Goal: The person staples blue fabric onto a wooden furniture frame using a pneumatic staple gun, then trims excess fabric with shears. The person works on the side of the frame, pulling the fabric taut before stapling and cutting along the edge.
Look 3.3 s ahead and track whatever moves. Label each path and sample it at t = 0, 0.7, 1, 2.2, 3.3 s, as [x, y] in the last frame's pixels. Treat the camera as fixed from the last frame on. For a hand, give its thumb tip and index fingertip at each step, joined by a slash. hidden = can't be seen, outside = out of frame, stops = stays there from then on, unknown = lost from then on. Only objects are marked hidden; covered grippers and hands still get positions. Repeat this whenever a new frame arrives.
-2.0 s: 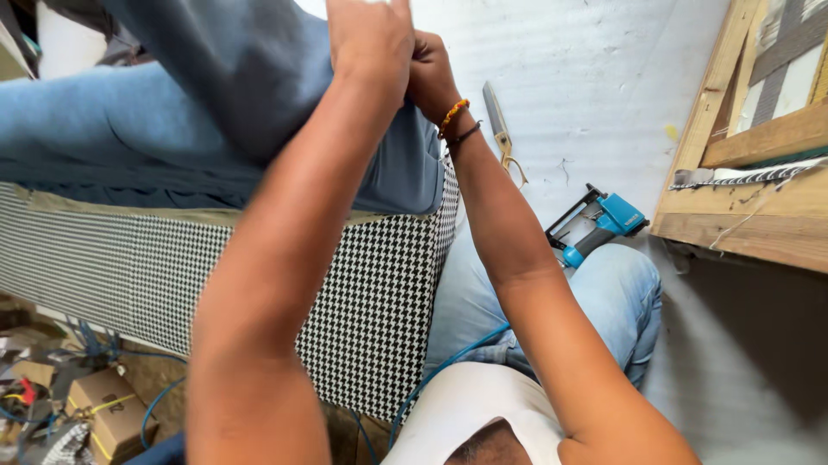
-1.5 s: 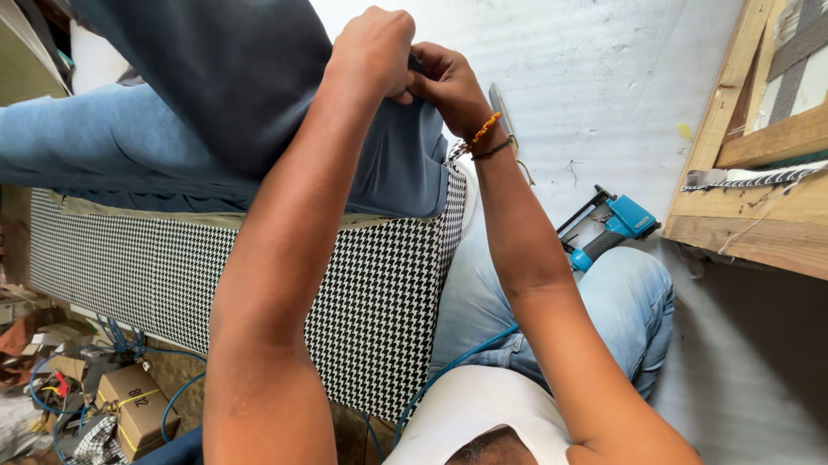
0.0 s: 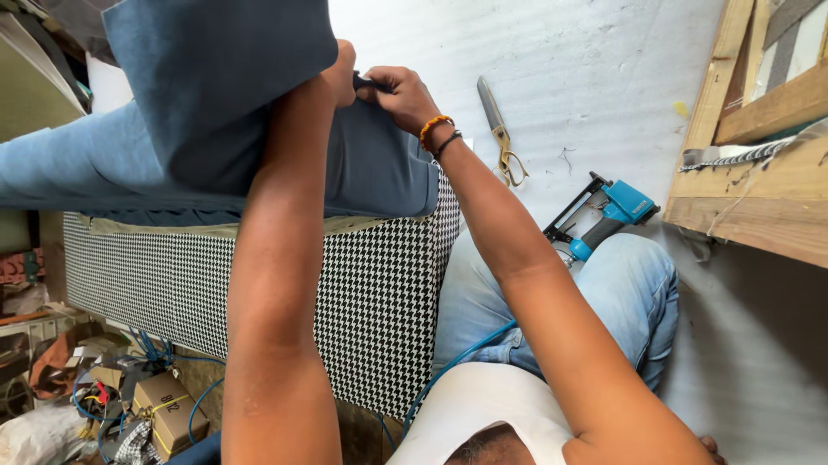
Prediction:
blue upholstery fabric: [233, 116] [239, 134] [225, 119] stops
left hand: [343, 96]/[331, 69] [338, 90]/[323, 62] [339, 80]/[324, 51] [343, 79]/[326, 47] [337, 77]/[324, 38]
right hand: [358, 85]/[346, 81] [553, 241]/[581, 227] [564, 232]/[617, 231] [437, 137]/[440, 107] [542, 191]/[569, 178]

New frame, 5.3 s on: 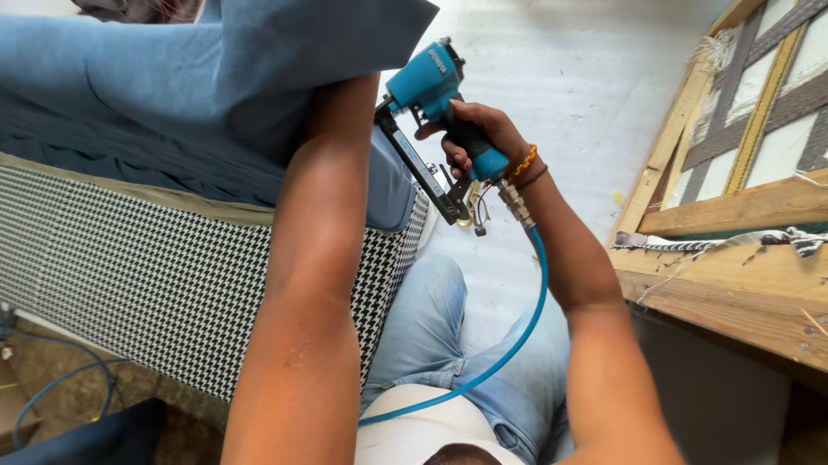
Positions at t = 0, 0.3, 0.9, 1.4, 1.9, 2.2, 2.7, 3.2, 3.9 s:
blue pneumatic staple gun: [437, 119] [435, 104] [470, 137] [527, 296] [514, 274] [516, 232] [459, 153] [455, 131] [473, 152]
blue upholstery fabric: [239, 90] [235, 86] [246, 94] [282, 112] [270, 109] [263, 115] [260, 133] [244, 139] [243, 147]
left hand: [377, 48]/outside [368, 44]/outside [366, 32]/outside [395, 82]/[387, 50] [386, 74]/[375, 46] [418, 116]/[411, 91] [407, 112]/[399, 91] [405, 110]/[398, 92] [402, 97]/[395, 84]
right hand: [462, 102]/[425, 127] [448, 86]/[420, 122] [489, 130]/[455, 149] [548, 288]/[521, 290] [534, 268]/[508, 274] [538, 229]/[510, 232] [472, 142]/[448, 166] [463, 125]/[443, 153] [488, 150]/[455, 169]

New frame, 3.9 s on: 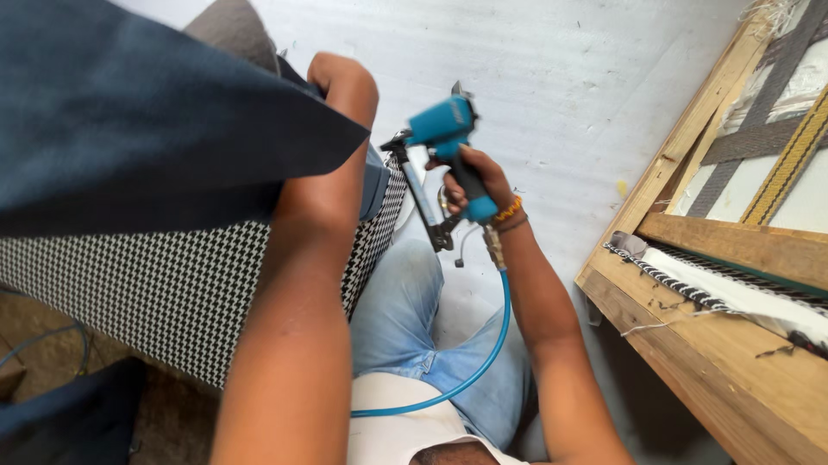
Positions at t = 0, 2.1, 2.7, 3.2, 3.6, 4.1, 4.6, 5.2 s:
blue pneumatic staple gun: [442, 155] [509, 284] [512, 279] [503, 296] [479, 304] [453, 325] [439, 323] [438, 332]
blue upholstery fabric: [155, 129] [131, 139] [54, 293] stops
left hand: [365, 63]/[356, 44] [338, 58]/[329, 48] [383, 156]/[379, 147] [368, 232]/[385, 199] [359, 285]/[365, 274] [346, 263]/[320, 232] [351, 265]/[337, 233] [351, 272]/[337, 236]
right hand: [466, 146]/[426, 165] [532, 276]/[492, 269] [535, 266]/[497, 260] [521, 280]/[502, 271] [495, 289]/[479, 279] [467, 315]/[454, 305] [450, 309]/[438, 303] [450, 318]/[435, 312]

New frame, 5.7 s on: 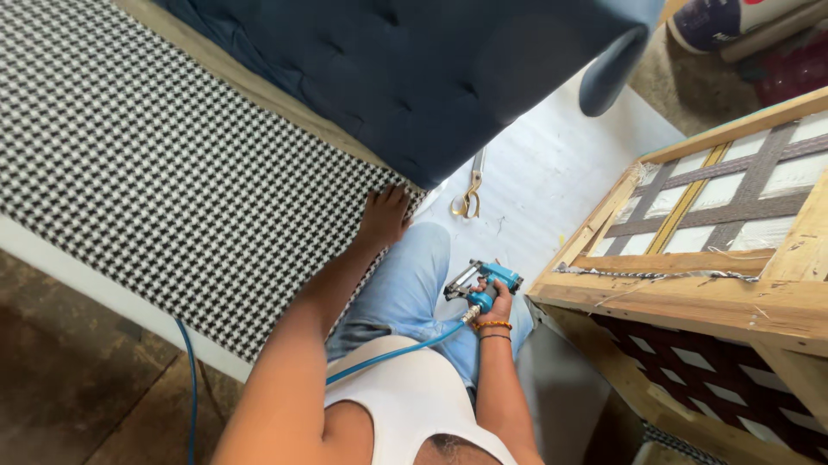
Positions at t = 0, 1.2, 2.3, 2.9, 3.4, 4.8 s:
blue pneumatic staple gun: [484, 283] [504, 279] [550, 265] [550, 265] [550, 265] hidden
blue upholstery fabric: [453, 71] [453, 71] [530, 4] [510, 2] outside outside
left hand: [410, 223]/[407, 192] [469, 217]/[480, 207] outside outside outside [619, 52]/[602, 42]
right hand: [497, 272]/[485, 270] [497, 264]/[495, 268] [570, 142]/[580, 132] outside outside outside

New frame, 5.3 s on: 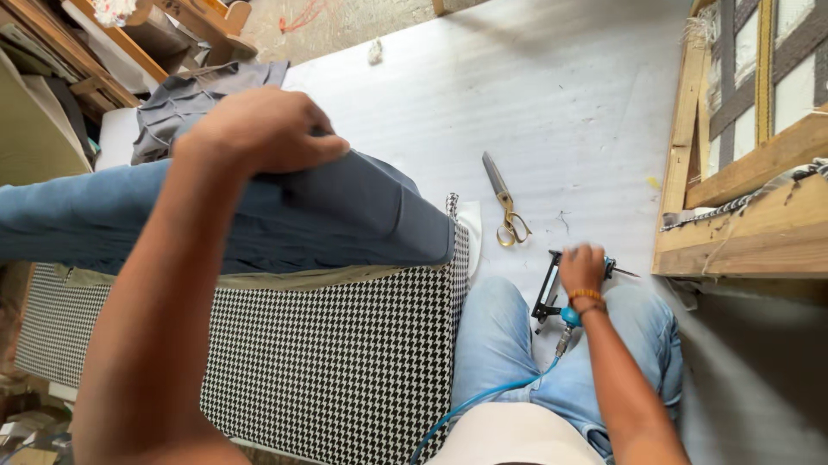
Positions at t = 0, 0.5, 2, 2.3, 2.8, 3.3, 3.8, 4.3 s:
blue pneumatic staple gun: [567, 284] [571, 279] [442, 142] [419, 145] [401, 144] [389, 155] [392, 155] [553, 116]
blue upholstery fabric: [310, 207] [305, 200] [219, 111] [207, 101] [203, 81] [210, 77] [213, 72] [214, 51]
wooden sofa frame with houndstooth seat: [239, 284] [239, 284] [166, 73] [157, 46] outside outside outside outside
left hand: [339, 147]/[323, 140] [324, 115]/[300, 143] [284, 57]/[280, 98] [279, 49]/[282, 92] [278, 36]/[283, 86] [276, 32]/[282, 86] [278, 32]/[285, 85] [139, 20]/[170, 56]
right hand: [555, 240]/[569, 241] [563, 282]/[595, 273] [437, 86]/[428, 116] [419, 81]/[408, 102] [405, 76]/[417, 88] [397, 82]/[419, 89] [396, 78]/[410, 93] [518, 84]/[525, 85]

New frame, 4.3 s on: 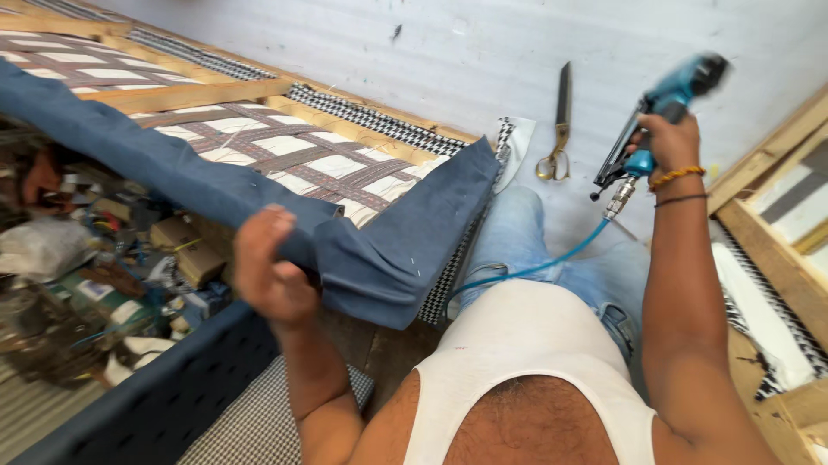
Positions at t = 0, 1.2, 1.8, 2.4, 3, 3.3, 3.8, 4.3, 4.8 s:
blue pneumatic staple gun: [660, 116] [584, 166] [592, 123] outside [692, 24] stops
brass-handled shears: [561, 129] [561, 129] [561, 129] [561, 129] [561, 129] [562, 130] [566, 136] [556, 198] [593, 176]
blue upholstery fabric: [343, 252] [288, 256] [318, 259] [346, 266] [346, 258] [347, 257] [358, 263] [351, 238] [339, 264]
wooden sofa frame with houndstooth seat: [239, 142] [97, 229] [140, 229] [304, 168] [319, 151] [324, 178] [328, 181] [246, 250] [236, 318]
left hand: [287, 271]/[289, 224] [230, 221]/[243, 223] [258, 210]/[234, 188] [295, 215]/[251, 194] [292, 215]/[243, 192] [291, 218]/[245, 195] [286, 214]/[265, 193] [292, 205]/[291, 197] [280, 243]/[281, 227]
right hand: [640, 111]/[647, 110] [525, 160]/[524, 173] [528, 119]/[530, 116] outside [553, 117]/[552, 117] [534, 140]/[544, 138] [536, 165]/[544, 157] [530, 209]/[535, 216] [535, 219]/[541, 220]

